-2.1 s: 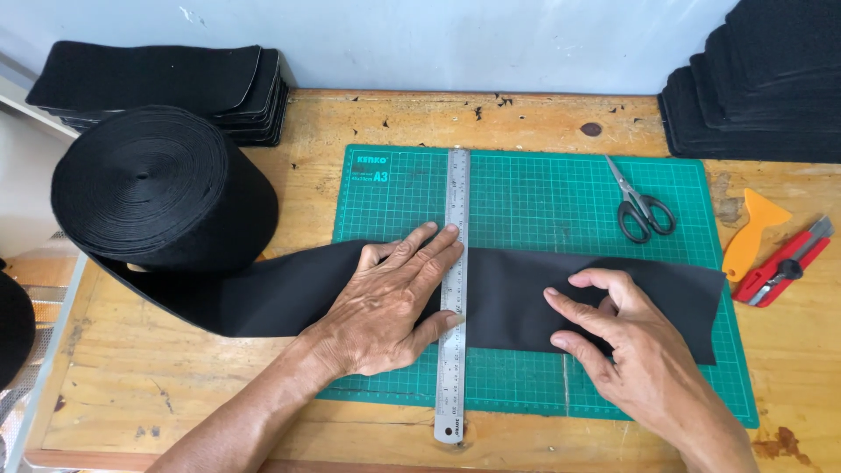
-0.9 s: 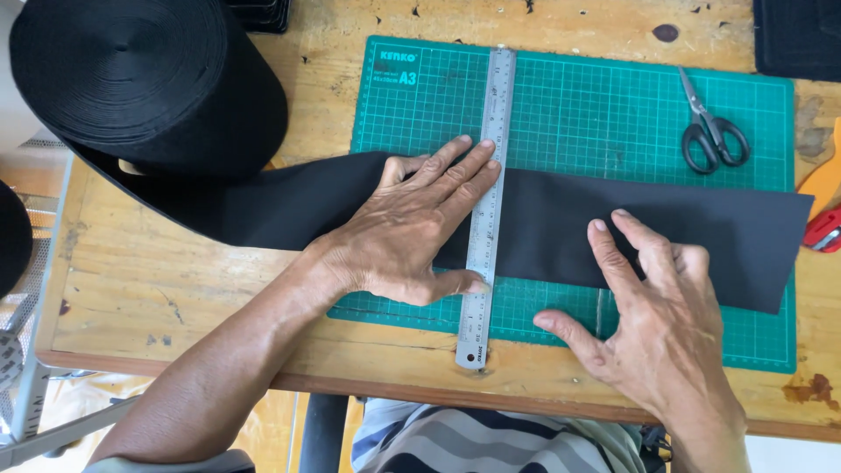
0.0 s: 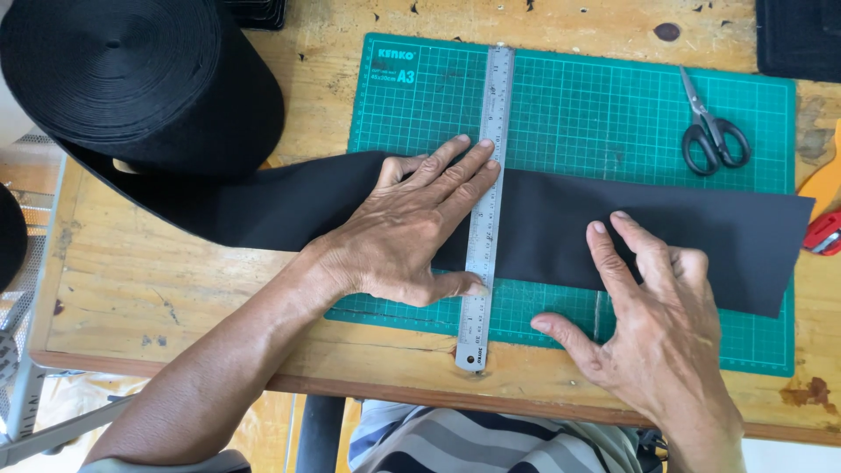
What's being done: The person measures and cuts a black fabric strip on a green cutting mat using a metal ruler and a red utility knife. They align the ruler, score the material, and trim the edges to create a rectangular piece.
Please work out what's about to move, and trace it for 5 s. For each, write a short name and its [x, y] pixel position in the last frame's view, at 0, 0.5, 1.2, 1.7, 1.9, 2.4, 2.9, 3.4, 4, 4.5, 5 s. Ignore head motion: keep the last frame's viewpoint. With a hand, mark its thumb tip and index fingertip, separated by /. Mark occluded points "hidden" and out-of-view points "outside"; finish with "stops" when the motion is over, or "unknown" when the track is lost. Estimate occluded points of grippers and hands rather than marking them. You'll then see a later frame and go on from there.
right hand: [537, 321]/[593, 231] [539, 322]/[596, 225] [537, 321]/[595, 224] [538, 321]/[595, 224] [536, 321]/[595, 223] [537, 320]/[596, 225] [537, 322]/[595, 225] [538, 321]/[597, 224] [538, 321]/[596, 224] [537, 322]/[594, 229] [523, 335]/[597, 228]

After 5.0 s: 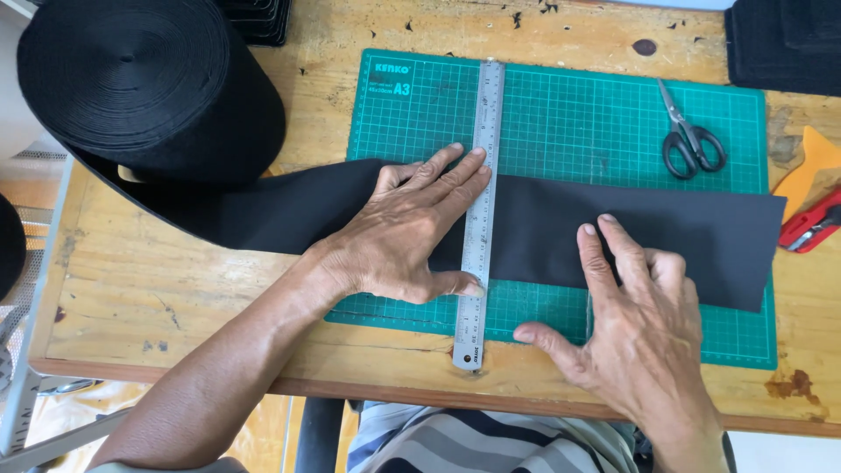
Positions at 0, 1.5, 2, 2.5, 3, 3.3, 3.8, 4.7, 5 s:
red utility knife: [813, 222] [817, 218] outside outside [696, 217] [591, 205] [570, 210] [531, 247] [529, 260]
left hand: [478, 293]/[488, 169] [478, 268]/[484, 198] [479, 259]/[491, 203] [480, 263]/[489, 199] [479, 268]/[478, 218] [481, 269]/[488, 213] [483, 269]/[485, 214] stops
right hand: [519, 334]/[587, 230] outside/[818, 198] unknown

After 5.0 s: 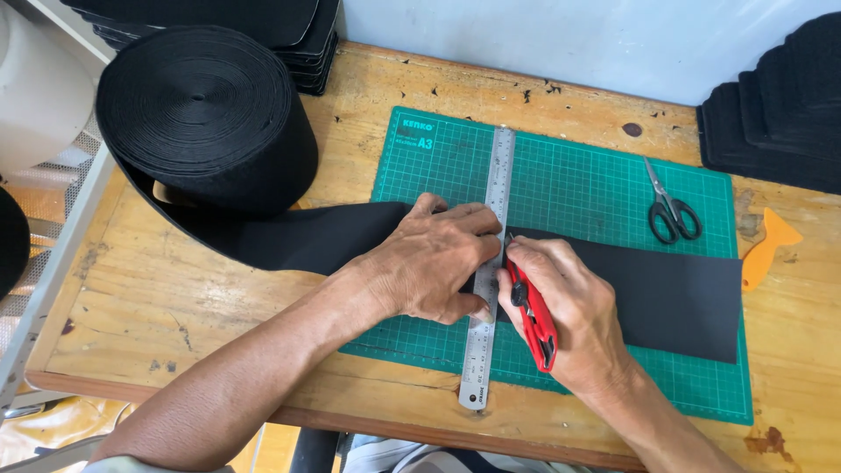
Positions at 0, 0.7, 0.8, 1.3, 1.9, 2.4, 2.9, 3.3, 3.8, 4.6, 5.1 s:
red utility knife: [530, 307] [525, 353] [525, 362] [525, 402] [568, 383] [559, 279] [546, 281] [537, 287] [533, 306] [522, 419] [825, 281]
right hand: [500, 271]/[504, 250] [490, 317]/[502, 292] [488, 324]/[500, 297] [485, 353]/[495, 334] [509, 335]/[529, 311] [515, 253]/[530, 229] [505, 255]/[520, 229] [498, 259]/[508, 237] [496, 281]/[506, 253] [482, 376]/[496, 348] [777, 284]/[774, 278]

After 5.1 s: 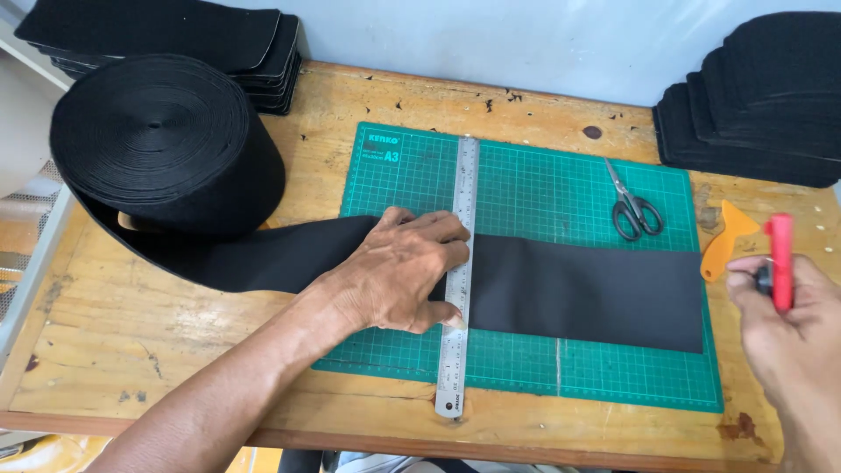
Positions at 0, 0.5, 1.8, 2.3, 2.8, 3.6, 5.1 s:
metal ruler: [460, 272] [460, 271] [476, 264] [476, 264] [476, 264] [467, 278] [459, 279]
red utility knife: [779, 264] [718, 320] [767, 259] [785, 258] [818, 264] [840, 251] hidden
orange plastic scraper: [727, 239] [727, 239] [727, 239] [727, 239] [727, 239] [727, 239] [723, 183]
rectangular black fabric piece: [586, 292] [588, 318] [639, 298] stops
long black fabric strip wound in a roll: [281, 259] [281, 259] [281, 254] [289, 248] [302, 166] [312, 178] [312, 178]
left hand: [450, 324]/[446, 276] [454, 325]/[454, 271] [415, 363]/[434, 264] [400, 275]/[397, 276] [373, 164]/[312, 112] [468, 257]/[457, 225] [435, 264]/[543, 226]
right hand: [737, 270]/[734, 265] [670, 328]/[687, 365] [739, 265]/[749, 260] [738, 265]/[761, 240] [778, 270]/[789, 246] [741, 246]/[746, 240] [712, 217]/[738, 211]

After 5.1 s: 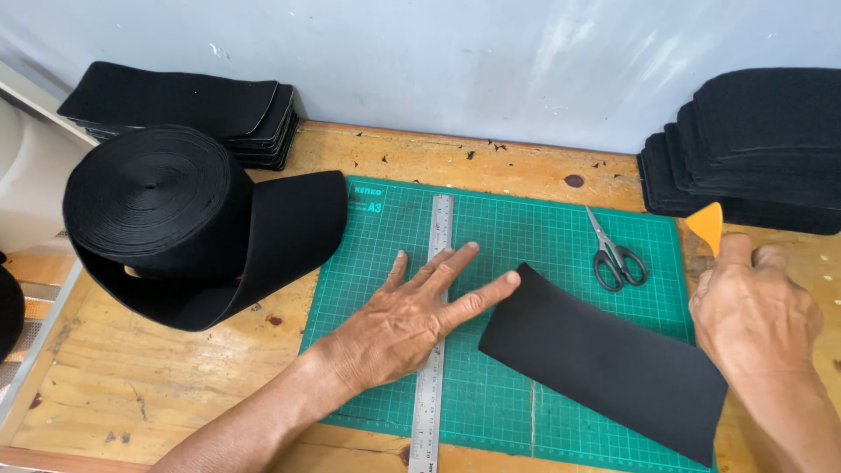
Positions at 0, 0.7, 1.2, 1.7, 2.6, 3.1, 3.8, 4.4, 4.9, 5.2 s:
orange plastic scraper: [708, 233] [581, 154] hidden hidden [437, 134] [503, 179] [517, 173] [527, 168] [610, 151] [615, 179]
left hand: [409, 313]/[509, 279] [434, 338]/[492, 302] [432, 336]/[491, 301] [437, 338]/[492, 302] [432, 338]/[491, 302] [433, 328]/[491, 301] [435, 338]/[491, 302] [432, 331]/[492, 302] stops
right hand: [703, 267]/[730, 260] [615, 168]/[606, 167] [498, 163]/[504, 180] [411, 181]/[418, 198] [459, 158]/[464, 176] [534, 190]/[534, 202] [431, 164]/[436, 178] [568, 186]/[570, 200] [639, 179]/[626, 177] [647, 187]/[630, 177]

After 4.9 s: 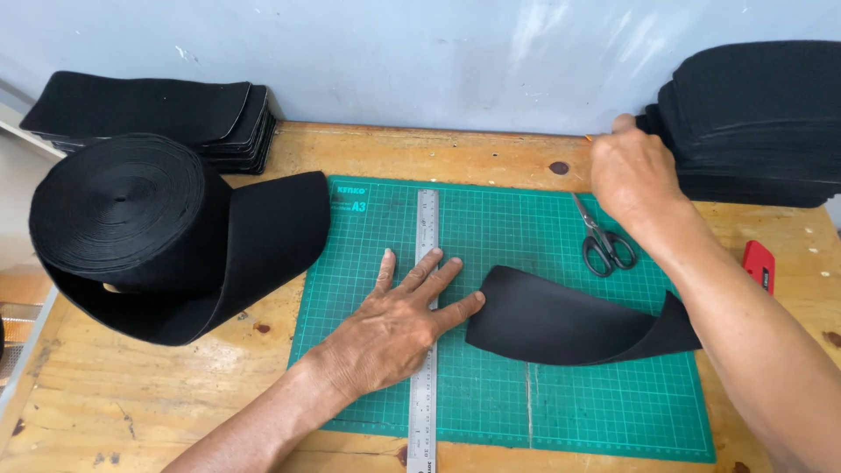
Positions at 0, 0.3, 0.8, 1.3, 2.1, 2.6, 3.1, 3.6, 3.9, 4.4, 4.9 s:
metal ruler: [424, 326] [424, 326] [424, 326] [424, 326] [424, 326] [414, 332] [406, 340] [435, 324] [429, 329] [441, 356] [440, 360]
orange plastic scraper: [591, 138] [598, 166] [659, 202] [703, 235] [699, 255] stops
rectangular black fabric piece: [576, 322] [576, 322] [594, 346] [528, 294] [516, 327] [551, 270] [554, 270] [548, 262] [549, 263] [560, 262] [557, 263]
left hand: [424, 329]/[480, 297] [426, 327]/[480, 297] [490, 320]/[472, 299] [431, 243]/[437, 221] [437, 231]/[435, 213] [443, 283]/[431, 232] [441, 294]/[432, 240] [472, 310]/[502, 300] [488, 329]/[503, 329] [504, 368]/[529, 337] [486, 377]/[519, 337]
right hand: [621, 165]/[609, 164] [629, 173]/[612, 164] [678, 240]/[663, 214] [672, 267]/[687, 227] [559, 319]/[561, 290] [588, 288]/[598, 277] [589, 286]/[600, 282] [588, 283]/[590, 281] [586, 280]/[586, 278] [592, 279]/[581, 281] [591, 344]/[571, 319]

